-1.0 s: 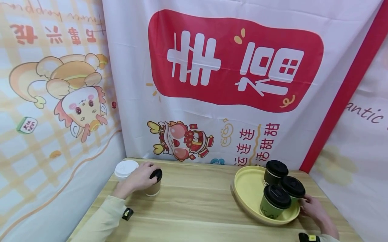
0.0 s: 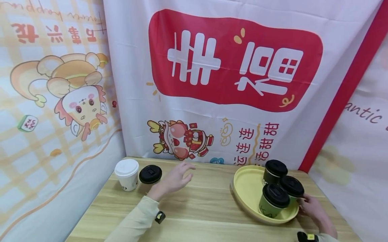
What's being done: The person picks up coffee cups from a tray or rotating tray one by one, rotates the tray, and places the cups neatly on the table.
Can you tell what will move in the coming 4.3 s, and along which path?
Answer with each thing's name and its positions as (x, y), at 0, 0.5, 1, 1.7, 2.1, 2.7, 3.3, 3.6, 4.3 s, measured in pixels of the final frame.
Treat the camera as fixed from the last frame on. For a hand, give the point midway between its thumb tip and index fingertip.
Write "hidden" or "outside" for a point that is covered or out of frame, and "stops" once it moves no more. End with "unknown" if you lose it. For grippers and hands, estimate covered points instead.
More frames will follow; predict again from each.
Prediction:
left hand: (192, 171) (211, 181) (219, 180) (224, 179) (229, 180) (232, 186) stops
right hand: (295, 198) (294, 198) (294, 198) (294, 198) (294, 199) (294, 198) (294, 199) (295, 201) (293, 217)

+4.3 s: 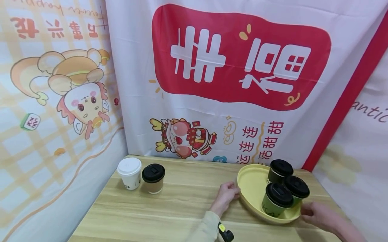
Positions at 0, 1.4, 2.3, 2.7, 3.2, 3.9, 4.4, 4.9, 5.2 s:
green paper cup with black lid: (277, 200) (272, 199) (268, 197) (268, 197) (266, 195) (258, 189) stops
right hand: (298, 218) (277, 219) (279, 221) (285, 222) (281, 221) (270, 220) (282, 224) (293, 215) (290, 216)

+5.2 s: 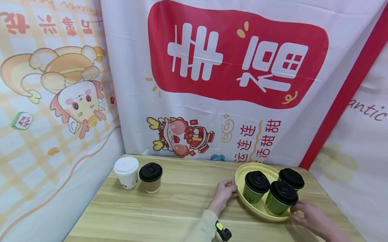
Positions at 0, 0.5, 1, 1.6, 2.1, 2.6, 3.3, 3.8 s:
right hand: (287, 214) (281, 217) (285, 214) (302, 193) (297, 194) (295, 195) stops

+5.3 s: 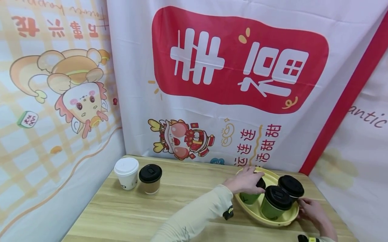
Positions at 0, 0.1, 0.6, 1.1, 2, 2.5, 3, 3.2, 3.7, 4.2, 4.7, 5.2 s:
green paper cup with black lid: (252, 190) (251, 190) (252, 190) (245, 180) (209, 187) (185, 185) (176, 183) stops
left hand: (262, 182) (262, 182) (260, 180) (246, 165) (210, 171) (191, 172) (182, 169) (182, 169) (185, 165) (211, 166) (225, 175) (231, 179)

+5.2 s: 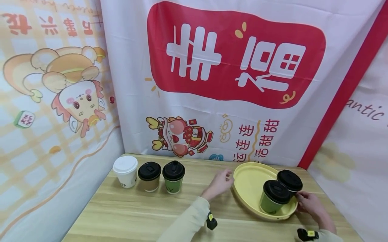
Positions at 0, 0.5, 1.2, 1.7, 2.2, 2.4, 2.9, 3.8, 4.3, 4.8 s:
right hand: (292, 195) (292, 195) (291, 196) (294, 196) (294, 200) (296, 204) (292, 208) (278, 216) (275, 218) (268, 217)

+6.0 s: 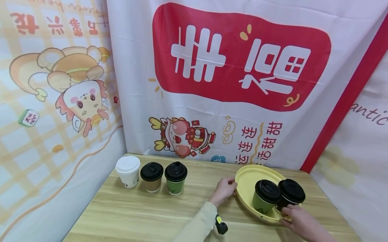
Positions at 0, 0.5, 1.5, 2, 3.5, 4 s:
right hand: (277, 220) (275, 220) (272, 220) (289, 219) (279, 221) (290, 207)

